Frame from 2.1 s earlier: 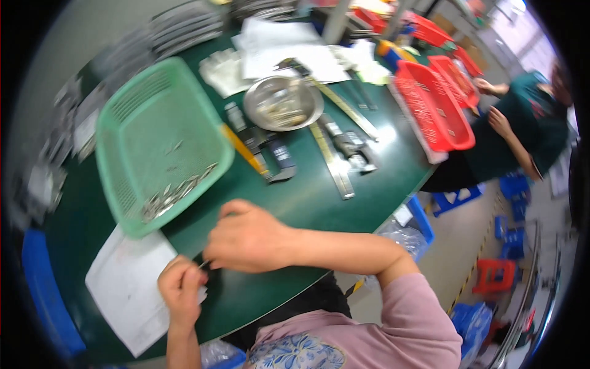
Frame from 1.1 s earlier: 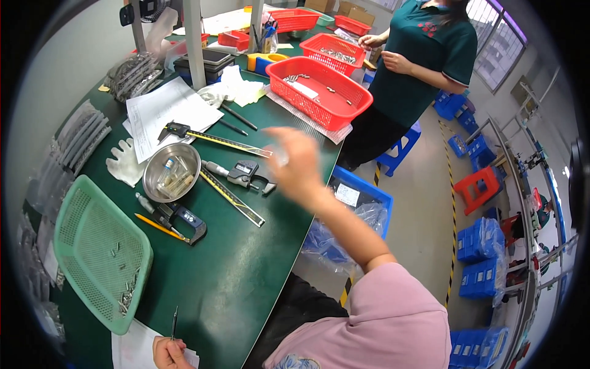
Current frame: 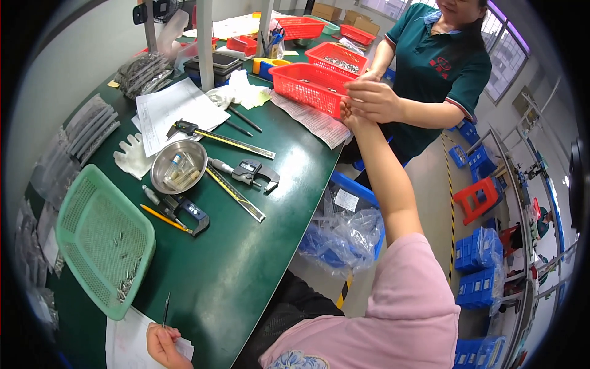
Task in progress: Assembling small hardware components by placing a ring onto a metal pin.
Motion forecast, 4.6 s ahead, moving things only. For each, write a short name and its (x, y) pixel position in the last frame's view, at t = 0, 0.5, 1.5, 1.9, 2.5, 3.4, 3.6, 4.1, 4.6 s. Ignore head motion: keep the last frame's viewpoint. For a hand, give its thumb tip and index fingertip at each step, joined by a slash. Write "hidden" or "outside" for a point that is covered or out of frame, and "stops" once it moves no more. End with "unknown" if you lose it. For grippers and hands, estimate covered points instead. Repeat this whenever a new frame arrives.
thin black gauge tool with metal tip: (166, 313) (169, 315) (197, 295) (196, 306) (191, 314) (196, 305) (195, 302) (194, 306) (196, 314)
red plastic basket: (313, 88) (318, 85) (306, 98) stops
left hand: (156, 326)/(168, 338) (160, 329)/(172, 339) (190, 311)/(192, 318) (191, 316)/(198, 322) (179, 317)/(197, 330) (190, 315)/(191, 327) (186, 313)/(192, 320) (181, 316)/(190, 327) (186, 317)/(193, 329)
right hand: (348, 96)/(344, 100) (357, 84)/(354, 90) (195, 293)/(198, 290) (199, 303)/(192, 300) (197, 308)/(188, 305) (198, 308)/(208, 308) (197, 307)/(194, 301) (195, 313)/(192, 304) (203, 316)/(197, 307)

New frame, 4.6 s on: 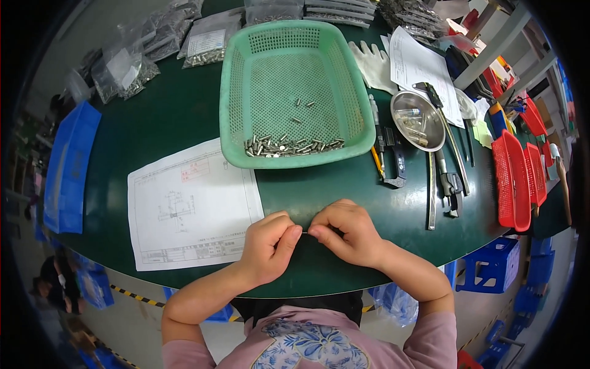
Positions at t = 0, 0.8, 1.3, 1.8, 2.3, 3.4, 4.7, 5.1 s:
thin black gauge tool with metal tip: (308, 232) (325, 220) (323, 229) (334, 218) (322, 218) (322, 213) (334, 213) (337, 213)
second handful of small metal pins: hidden hidden hidden (294, 148) (299, 211) (297, 211) hidden hidden
left hand: (299, 227)/(287, 240) (247, 119)/(263, 132) (281, 149)/(283, 142) (294, 137)/(292, 140) (292, 212)/(296, 206) (297, 213)/(296, 206) (318, 215)/(312, 217) (319, 213)/(313, 224)
right hand: (310, 241)/(317, 230) (313, 222)/(319, 215) (312, 230)/(316, 224) (326, 226)/(333, 216) (332, 218)/(339, 216) (320, 220)/(333, 214) (330, 228)/(333, 216) (333, 213)/(338, 212)

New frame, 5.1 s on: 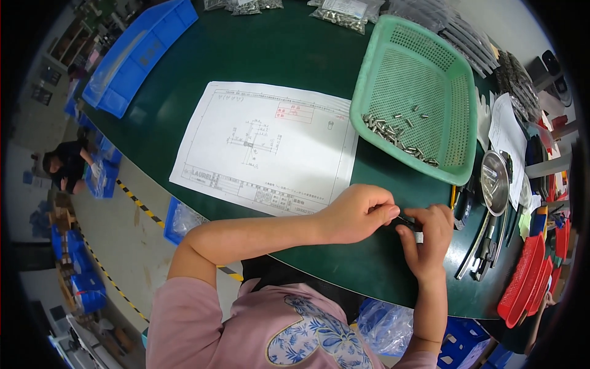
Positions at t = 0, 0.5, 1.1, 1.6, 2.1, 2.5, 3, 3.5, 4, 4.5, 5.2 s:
thin black gauge tool with metal tip: (408, 222) (397, 221) (394, 220) (393, 222) (399, 226) (392, 225) (386, 226) (386, 232) (395, 221) (400, 230) (391, 223)
second handful of small metal pins: hidden hidden hidden hidden hidden hidden hidden (383, 229) (382, 215) (385, 222) (385, 220)
left hand: (396, 215)/(383, 222) (392, 215)/(379, 229) (386, 210)/(372, 226) (383, 215)/(370, 225) (393, 223)/(379, 228) (390, 221)/(371, 227) (390, 220)/(370, 227) (385, 229)/(366, 225) (381, 211)/(366, 224) (381, 223)/(367, 224) (384, 218)/(366, 227)
right hand: (405, 221)/(410, 222) (398, 225)/(405, 221) (396, 222)/(404, 218) (394, 226)/(402, 216) (399, 227)/(403, 228) (392, 229)/(397, 226) (384, 238)/(390, 228) (391, 227)/(384, 245) (386, 226)/(390, 224) (389, 231)/(390, 239) (392, 227)/(400, 225)

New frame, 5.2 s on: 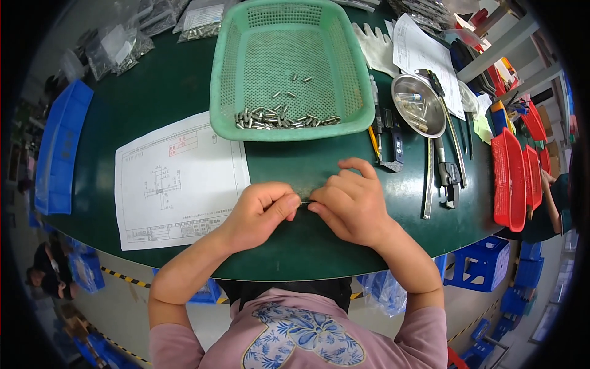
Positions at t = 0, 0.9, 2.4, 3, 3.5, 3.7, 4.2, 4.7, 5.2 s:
thin black gauge tool with metal tip: (309, 202) (338, 183) (319, 207) (315, 212) (318, 201) (338, 183) (326, 177) (323, 188) (318, 200)
third handful of small metal pins: hidden hidden hidden hidden hidden hidden hidden (296, 106) (292, 198)
left hand: (298, 201)/(287, 217) (326, 178)/(318, 198) (301, 201)/(292, 223) (294, 200)/(285, 227) (288, 190)/(278, 215) (280, 120)/(268, 136) (300, 117)/(297, 107) (297, 105)/(291, 103) (283, 193)/(288, 191)
right hand: (313, 205)/(320, 200) (330, 188)/(336, 176) (309, 216)/(313, 198) (305, 220)/(309, 199) (310, 207)/(318, 190) (320, 187)/(330, 173) (316, 184)/(323, 172) (332, 176)/(337, 166) (317, 203)/(322, 194)

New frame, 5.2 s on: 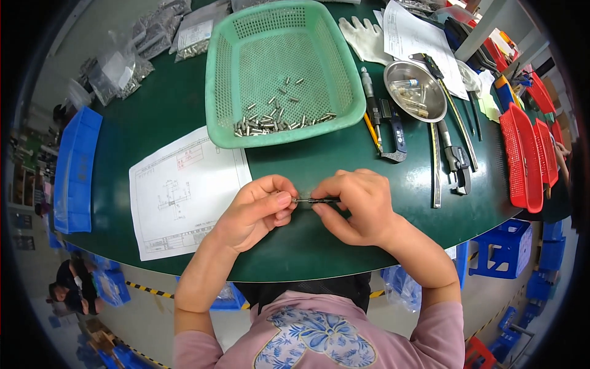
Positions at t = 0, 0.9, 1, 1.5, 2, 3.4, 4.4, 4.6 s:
thin black gauge tool with metal tip: (320, 200) (307, 199) (307, 201) (307, 197) (310, 198) (308, 205) (312, 209) (308, 204)
left hand: (284, 196)/(290, 194) (288, 202)/(288, 193) (289, 204)/(289, 194) (292, 198)/(292, 201) (291, 201)/(291, 201) (294, 206)/(296, 210) (303, 213)/(297, 217) (302, 202)/(296, 209)
right hand: (320, 203)/(322, 193) (317, 203)/(321, 197) (315, 204)/(324, 199) (314, 203)/(323, 197) (314, 204)/(322, 197) (315, 206)/(323, 197) (320, 211)/(323, 212) (315, 208)/(319, 211)

